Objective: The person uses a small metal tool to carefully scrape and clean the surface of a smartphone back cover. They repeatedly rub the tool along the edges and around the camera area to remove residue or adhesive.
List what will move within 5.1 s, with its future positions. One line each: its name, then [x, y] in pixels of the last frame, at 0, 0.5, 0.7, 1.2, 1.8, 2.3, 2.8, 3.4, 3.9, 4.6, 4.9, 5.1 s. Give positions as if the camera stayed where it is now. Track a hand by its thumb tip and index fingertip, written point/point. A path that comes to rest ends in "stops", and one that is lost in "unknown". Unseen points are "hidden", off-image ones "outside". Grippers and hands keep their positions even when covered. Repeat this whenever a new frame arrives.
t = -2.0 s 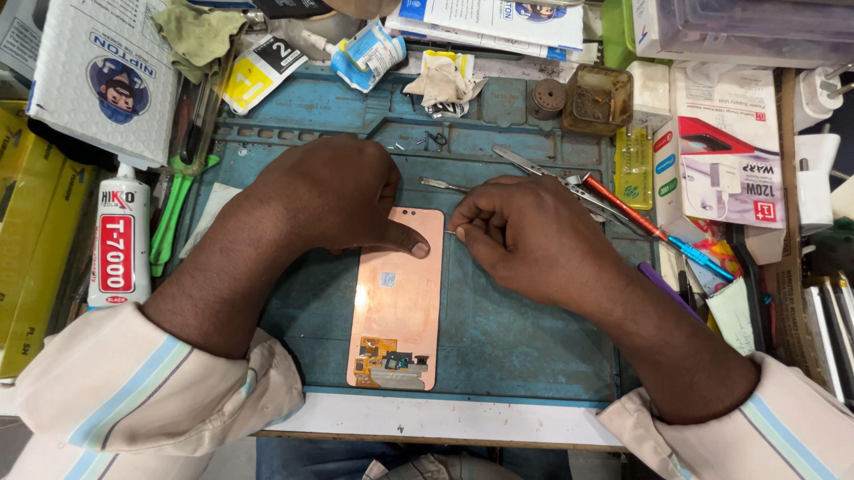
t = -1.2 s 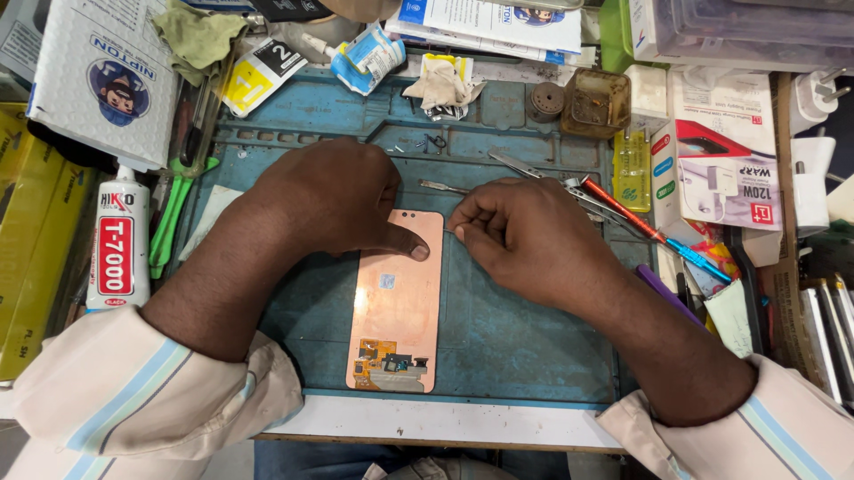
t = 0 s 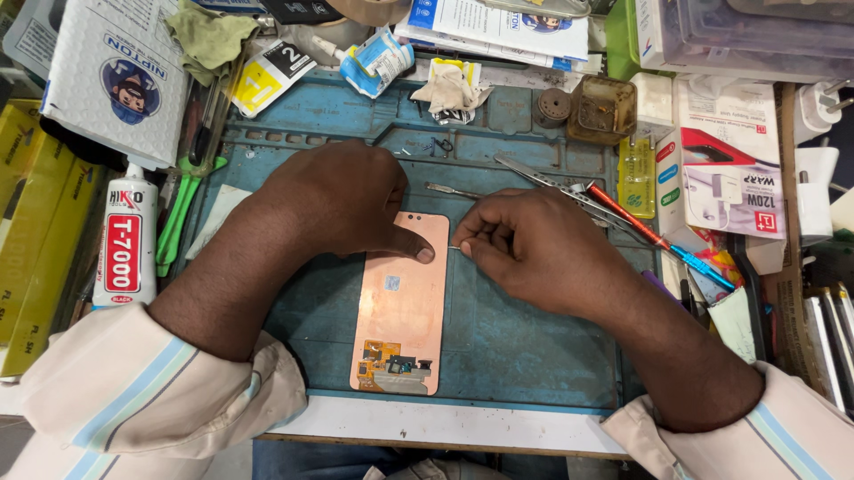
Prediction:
small thin metal blade: [455, 248] [454, 248] [452, 254] [455, 232] [454, 226] [451, 240] [449, 250] stops
right hand: [467, 251]/[465, 247] [468, 250]/[464, 245] [466, 257]/[465, 252] [465, 235]/[462, 227] [464, 233]/[461, 224] [464, 245]/[462, 240] [462, 255]/[461, 247] [461, 250]/[460, 245] [459, 252]/[458, 241] [463, 259]/[467, 246] stops

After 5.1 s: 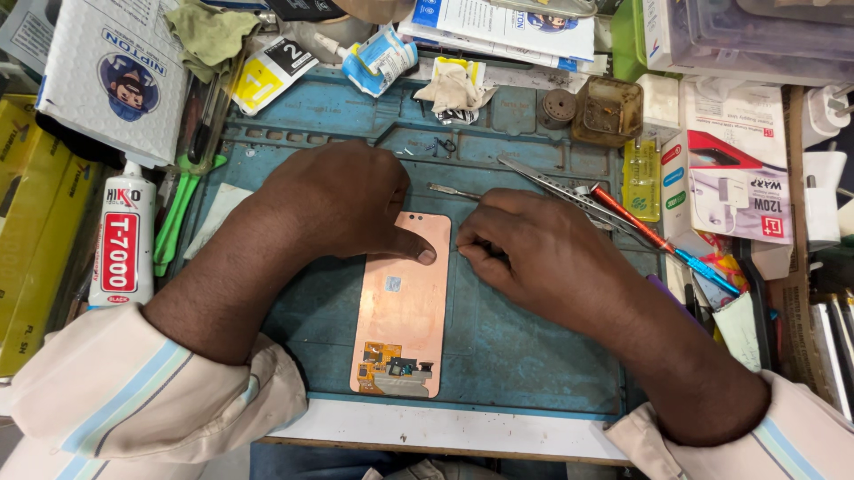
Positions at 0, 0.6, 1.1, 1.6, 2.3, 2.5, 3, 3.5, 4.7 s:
copper-backed phone panel: [399, 305] [399, 305] [399, 305] [396, 305] [389, 297] [390, 298] [390, 297] [388, 299] [386, 267]
small thin metal blade: [455, 251] [455, 254] [455, 256] [447, 272] [440, 252] [442, 255] [440, 266] [436, 288] [434, 276]
left hand: [426, 266]/[377, 225] [426, 266]/[379, 223] [426, 267]/[379, 225] [420, 266]/[374, 226] [404, 276]/[364, 232] [406, 281]/[365, 234] [406, 284]/[365, 234] [403, 285]/[362, 236] [401, 262]/[363, 217]
right hand: [469, 257]/[473, 243] [473, 262]/[480, 250] [471, 264]/[477, 251] [460, 285]/[462, 273] [454, 259]/[454, 253] [453, 262]/[456, 256] [453, 272]/[456, 268] [449, 293]/[446, 282] [450, 283]/[452, 272]

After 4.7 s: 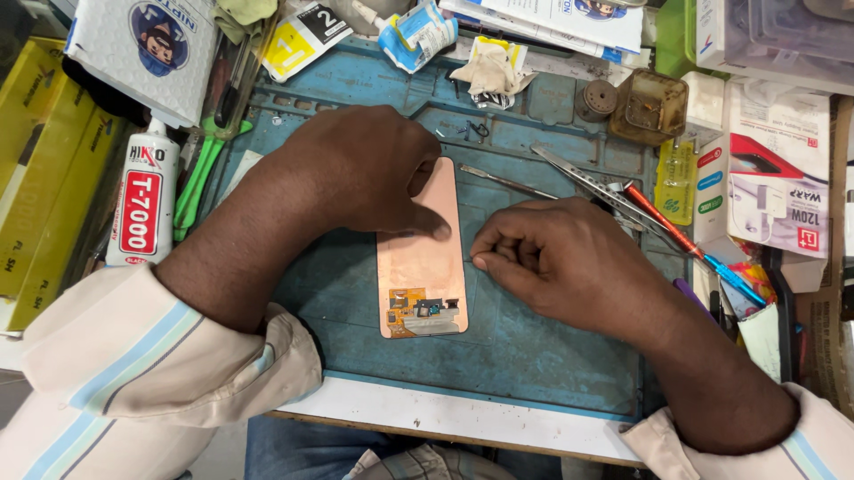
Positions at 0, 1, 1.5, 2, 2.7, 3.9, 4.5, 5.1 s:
small thin metal blade: [468, 260] [470, 299] [470, 311] [468, 330] [469, 303] [464, 276] [481, 270] hidden
left hand: [434, 243]/[398, 193] [431, 265]/[398, 195] [431, 264]/[395, 194] [429, 266]/[394, 197] [430, 268]/[395, 201] [421, 260]/[386, 202] [417, 256]/[375, 208] [413, 247]/[395, 200]
right hand: [485, 268]/[487, 257] [482, 307]/[478, 297] [476, 321]/[477, 309] [485, 339]/[476, 325] [480, 310]/[479, 301] [480, 282]/[472, 267] [500, 278]/[488, 256] [500, 273]/[487, 254]

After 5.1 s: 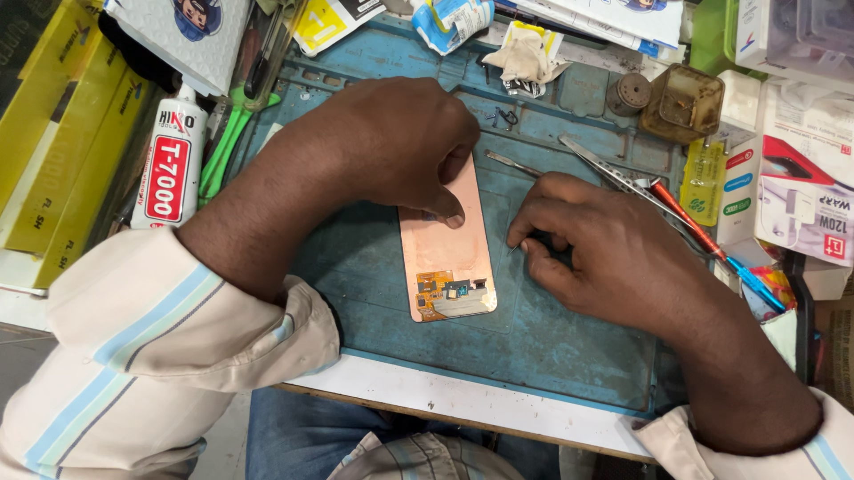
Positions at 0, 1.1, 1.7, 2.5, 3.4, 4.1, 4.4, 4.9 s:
small thin metal blade: hidden [509, 251] [512, 257] [505, 275] stops
left hand: [447, 225]/[432, 177] [463, 271]/[439, 222] [467, 278]/[444, 226] [464, 276]/[443, 225] stops
right hand: [534, 256]/[521, 236] [525, 260]/[514, 243] [527, 264]/[522, 251] [523, 288]/[504, 266] [522, 295]/[504, 275] [518, 290]/[503, 271] stops

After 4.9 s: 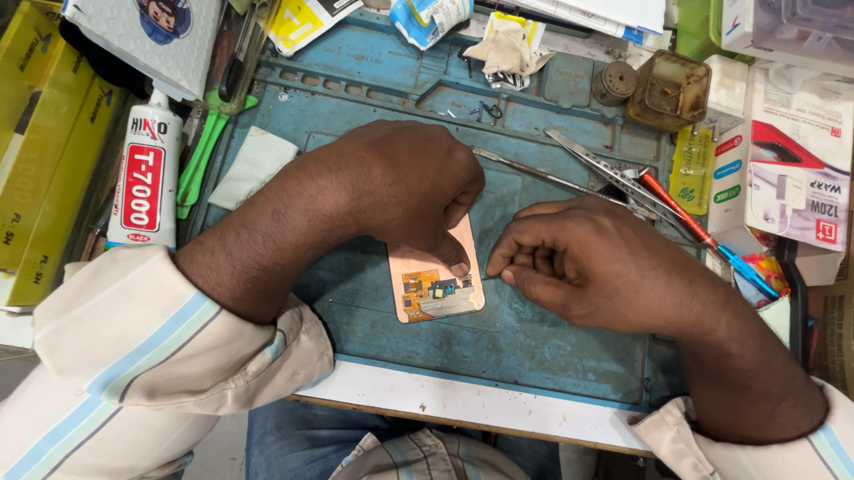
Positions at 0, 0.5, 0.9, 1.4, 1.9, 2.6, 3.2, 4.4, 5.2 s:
copper-backed phone panel: [427, 240] [427, 240] [429, 240] [430, 242] [430, 242] [430, 243] [431, 244] [437, 225] [449, 230]
small thin metal blade: [490, 277] [488, 280] [490, 276] [493, 289] [492, 284] [493, 290] [492, 304] hidden hidden
left hand: [448, 276]/[428, 227] [448, 275]/[428, 226] [449, 276]/[431, 225] [450, 276]/[435, 223] [451, 278]/[431, 227] [453, 278]/[434, 225] [454, 279]/[434, 227] [474, 247]/[440, 188] [480, 255]/[446, 199]
right hand: [508, 285]/[491, 268] [501, 289]/[490, 268] [503, 284]/[492, 263] [509, 295]/[490, 281] [504, 290]/[496, 267] [502, 296]/[495, 276] [513, 304]/[496, 293] unknown

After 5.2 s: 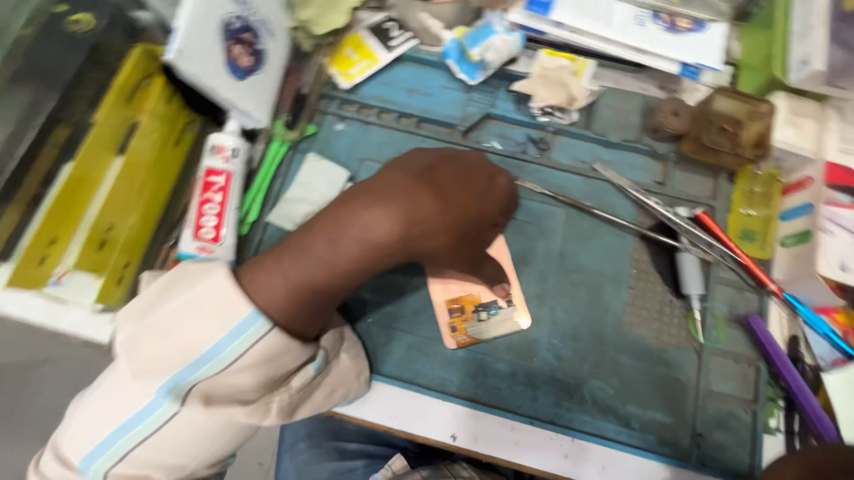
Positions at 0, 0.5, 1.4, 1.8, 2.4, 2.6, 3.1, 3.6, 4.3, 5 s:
copper-backed phone panel: [467, 271] [468, 263] [435, 274] [425, 279] stops
left hand: [494, 298]/[465, 242] [497, 298]/[467, 240] [468, 293]/[459, 268] [459, 300]/[457, 272] [452, 301]/[435, 264] stops
right hand: [700, 444]/[778, 439] [729, 358]/[796, 335] [560, 257]/[530, 227] [534, 277]/[517, 257] [518, 328]/[505, 314] [524, 334]/[505, 316] [522, 333]/[506, 315] [517, 328]/[506, 314] stops

